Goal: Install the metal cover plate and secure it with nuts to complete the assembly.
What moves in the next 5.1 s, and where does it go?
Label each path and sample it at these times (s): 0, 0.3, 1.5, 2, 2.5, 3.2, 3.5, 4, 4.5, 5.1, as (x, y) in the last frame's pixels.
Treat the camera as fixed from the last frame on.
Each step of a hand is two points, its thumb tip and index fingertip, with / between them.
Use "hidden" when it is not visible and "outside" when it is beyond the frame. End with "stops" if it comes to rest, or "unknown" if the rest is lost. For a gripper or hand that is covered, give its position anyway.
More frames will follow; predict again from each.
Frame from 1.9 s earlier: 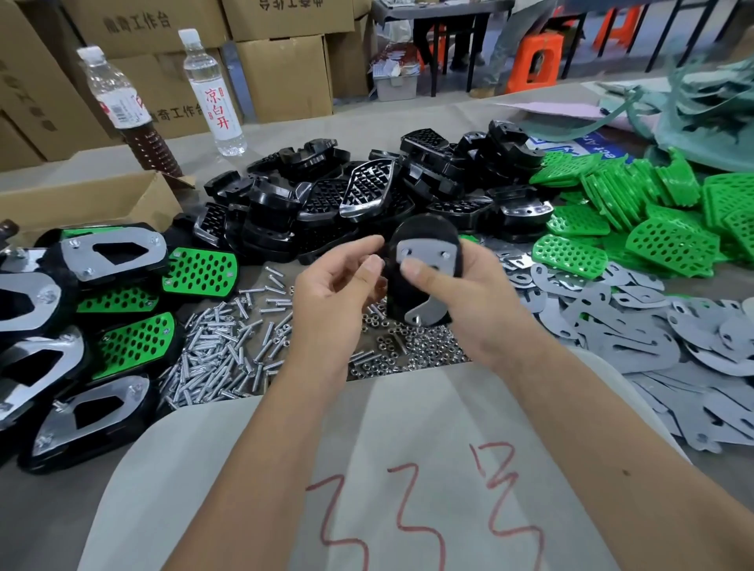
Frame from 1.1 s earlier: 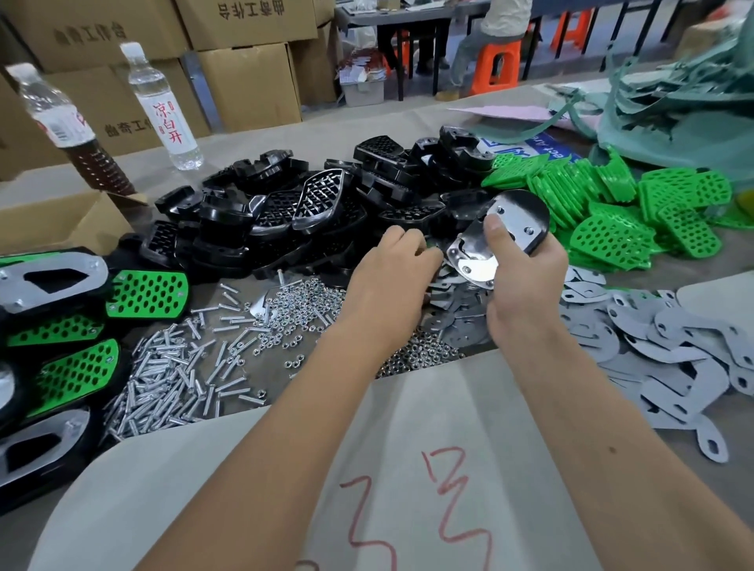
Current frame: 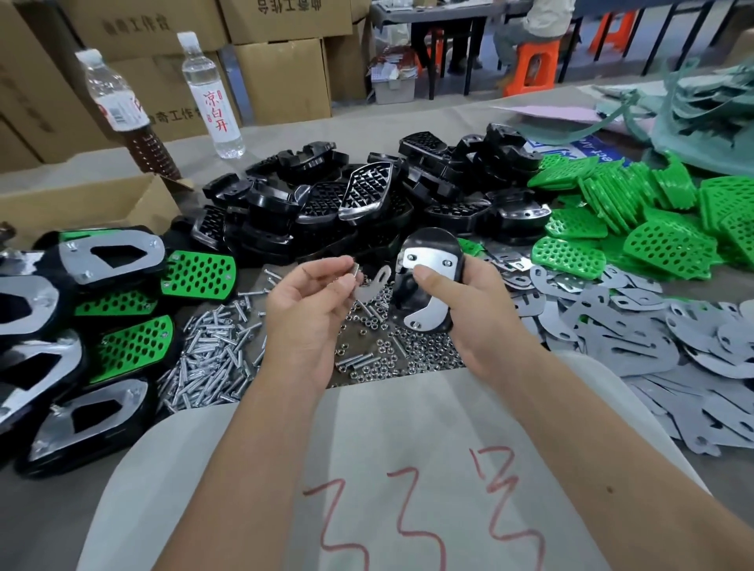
black pedal with green pad and metal plate: (426, 280) (424, 279) (412, 289) (414, 289) (415, 289) (398, 280) (330, 267) (321, 273) (388, 302) (383, 302)
curved metal cover plate half: (371, 286) (373, 294) (388, 308) (391, 308) (395, 307) (382, 302) (321, 284) (311, 288) (373, 315) (365, 316)
left hand: (353, 283)/(347, 266) (360, 280)/(356, 261) (385, 287)/(373, 274) (391, 287)/(376, 279) (395, 286)/(376, 277) (384, 282)/(377, 272) (317, 268)/(292, 260) (309, 268)/(300, 254) (384, 291)/(376, 276) (377, 291)/(376, 271)
right hand: (418, 274)/(410, 258) (414, 276)/(403, 260) (405, 279)/(395, 267) (401, 287)/(398, 267) (406, 281)/(400, 265) (406, 271)/(404, 234) (383, 313)/(383, 291) (384, 315)/(392, 317) (405, 282)/(412, 265) (405, 286)/(402, 271)

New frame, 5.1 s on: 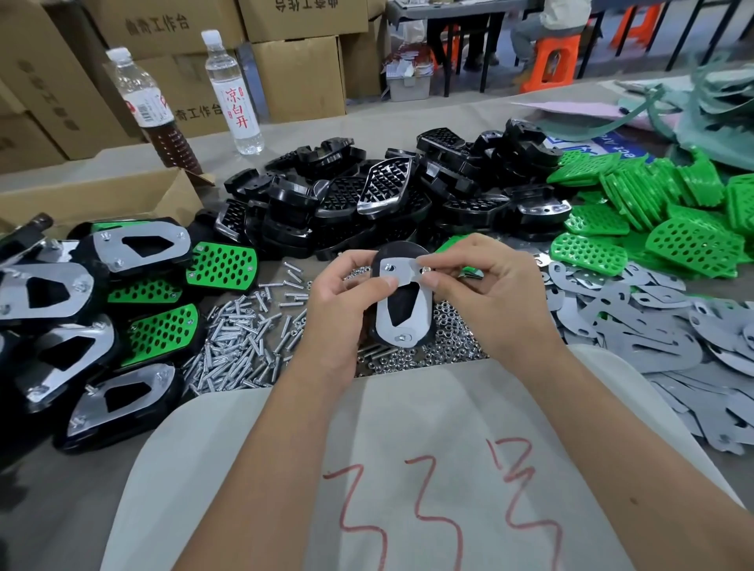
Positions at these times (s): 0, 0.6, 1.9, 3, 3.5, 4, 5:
black pedal with green pad and metal plate: (402, 294) (405, 296) (396, 285) (407, 297) (404, 296) (382, 279) (422, 316)
curved metal cover plate half: (384, 307) (386, 309) (379, 296) (394, 309) (397, 310) (377, 294) (406, 324)
small steel nut: (424, 272) (427, 269) (409, 254) (417, 269) (406, 261) (394, 252) hidden
left hand: (397, 283)/(395, 263) (399, 282)/(399, 266) (388, 273)/(384, 263) (404, 282)/(396, 271) (409, 271)/(390, 273) (376, 262)/(363, 260) (413, 286)/(420, 274)
right hand: (423, 279)/(421, 264) (425, 275)/(433, 271) (443, 253)/(451, 291) (428, 260)/(444, 270) (429, 266)/(438, 286) (434, 287)/(441, 297) (420, 278)/(419, 268)

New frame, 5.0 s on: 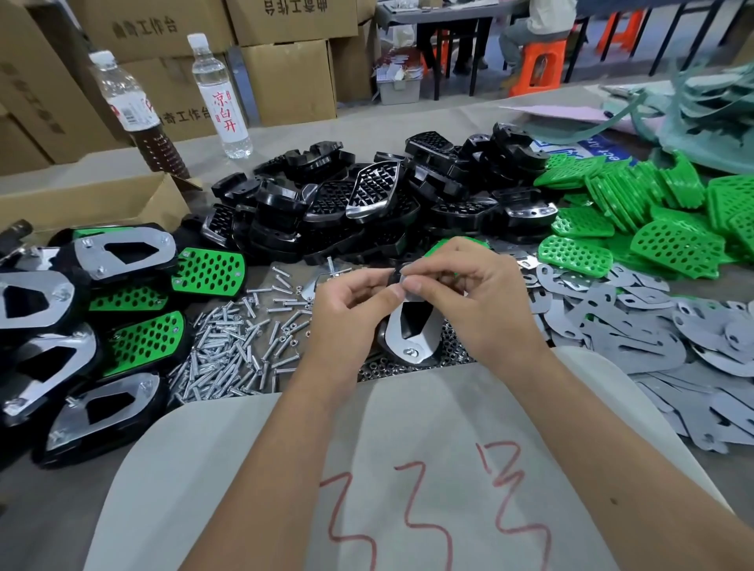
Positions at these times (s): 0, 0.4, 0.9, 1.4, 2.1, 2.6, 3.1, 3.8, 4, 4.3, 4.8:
left hand: (401, 290)/(408, 278) (399, 289)/(403, 281) (394, 290)/(410, 285) (393, 289)/(406, 281) (396, 288)/(414, 268) (398, 289)/(400, 269) (396, 292)/(398, 275) stops
right hand: (408, 282)/(407, 273) (411, 284)/(408, 276) (415, 289)/(408, 280) (409, 290)/(407, 280) (407, 289)/(404, 277) (411, 289)/(406, 278) (406, 292)/(410, 282) (405, 290)/(412, 283) (405, 287)/(403, 278) (409, 286)/(409, 268) (405, 286)/(424, 273)

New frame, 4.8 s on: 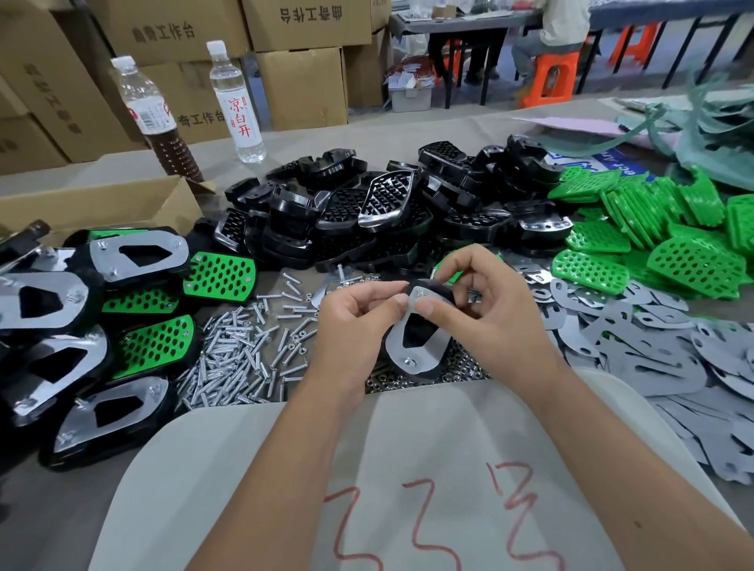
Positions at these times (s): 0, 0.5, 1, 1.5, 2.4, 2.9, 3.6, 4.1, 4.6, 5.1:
black pedal with green pad and metal plate: (418, 332) (420, 331) (424, 331) (419, 315) (421, 303) (418, 299) (449, 272) (381, 272) (384, 271) (371, 265)
curved metal cover plate half: (398, 336) (399, 333) (405, 335) (430, 341) hidden hidden hidden (365, 281) (365, 276) (350, 267)
left hand: (403, 300)/(409, 288) (403, 300)/(408, 288) (408, 299)/(409, 287) (421, 295)/(411, 267) (432, 299)/(416, 262) (427, 296)/(411, 261) (437, 294)/(439, 268) (349, 271)/(333, 259) (371, 290)/(368, 276) (377, 289)/(366, 269)
right hand: (418, 298)/(438, 286) (416, 304)/(436, 294) (424, 295)/(424, 292) (434, 275)/(435, 277) (444, 268)/(445, 284) (441, 274)/(442, 286) (471, 258)/(468, 300) (418, 318)/(425, 303) (438, 309)/(442, 303) (418, 313)/(431, 320)

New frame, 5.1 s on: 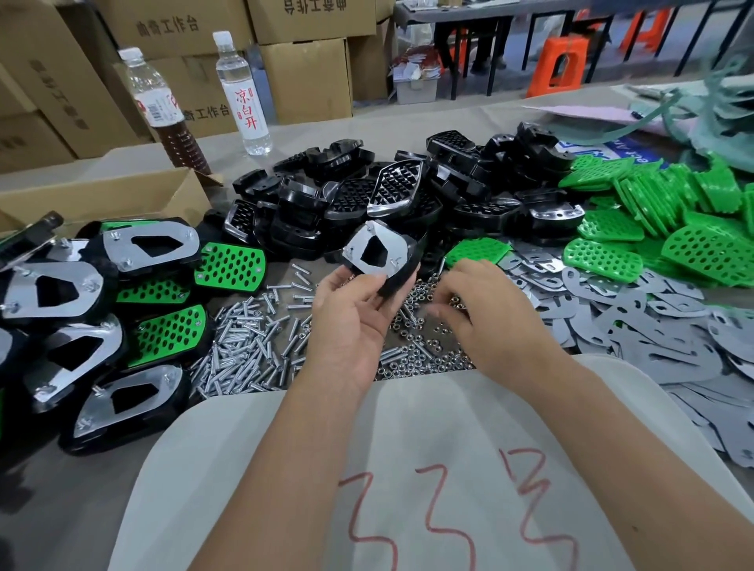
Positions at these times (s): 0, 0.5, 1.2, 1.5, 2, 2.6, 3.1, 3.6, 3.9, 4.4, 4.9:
black pedal with green pad and metal plate: (381, 254) (401, 262) (403, 261) (403, 261) (403, 262) (403, 262) (398, 262) (400, 263) (396, 263) (394, 262) (397, 251)
curved metal cover plate half: (359, 257) (391, 267) (391, 265) (392, 266) (391, 268) (389, 267) (384, 267) (387, 268) (387, 269) (392, 263) (399, 256)
left hand: (387, 279)/(375, 259) (418, 290)/(380, 256) (415, 292)/(386, 258) (412, 292)/(385, 258) (413, 290)/(384, 257) (411, 287)/(383, 259) (406, 288)/(377, 261) (410, 291)/(380, 261) (402, 287)/(376, 261) (406, 283)/(380, 259) (422, 275)/(383, 255)
right hand: (428, 303)/(442, 309) (436, 277)/(435, 276) (422, 289)/(428, 282) (427, 287)/(423, 278) (418, 292)/(421, 279) (421, 292)/(432, 265) (419, 307)/(423, 267) (427, 293)/(432, 286) (434, 282)/(432, 285) (426, 279)/(434, 290) (436, 267)/(448, 285)

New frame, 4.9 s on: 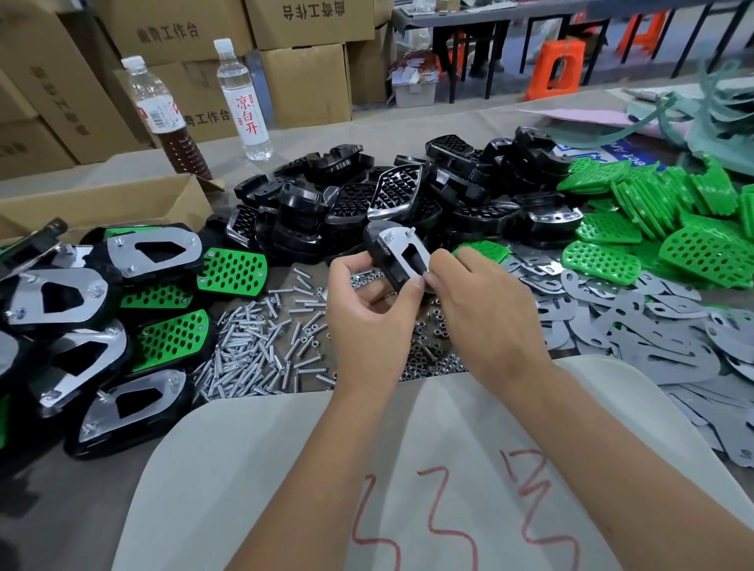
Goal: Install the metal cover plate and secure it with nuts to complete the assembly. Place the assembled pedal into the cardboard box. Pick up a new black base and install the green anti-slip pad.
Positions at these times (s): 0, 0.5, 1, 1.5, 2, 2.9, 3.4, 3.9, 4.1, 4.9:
black pedal with green pad and metal plate: (398, 255) (405, 251) (429, 265) (425, 273) (326, 261) (23, 251) (36, 247) stops
curved metal cover plate half: (399, 260) (404, 258) hidden hidden hidden (21, 254) (39, 251) stops
black plastic pedal base: (397, 194) (397, 194) (397, 194) (397, 194) (397, 194) (397, 194) (402, 210) (449, 267) (443, 282) (453, 263)
left hand: (422, 279)/(384, 260) (421, 281)/(387, 262) (384, 267)/(387, 269) (400, 273)/(387, 276) (311, 273)/(295, 246) (155, 257)/(128, 218) (347, 249)/(357, 248) (396, 254)/(407, 252) (384, 246)/(401, 252) (456, 241)/(421, 228)
right hand: (436, 271)/(448, 288) (443, 262)/(455, 288) (454, 257)/(452, 264) (453, 261)/(443, 271) (334, 279)/(333, 242) (247, 232)/(245, 205) (384, 230)/(391, 202) (446, 290)/(441, 244) (427, 272)/(430, 262) (496, 208)/(499, 190)

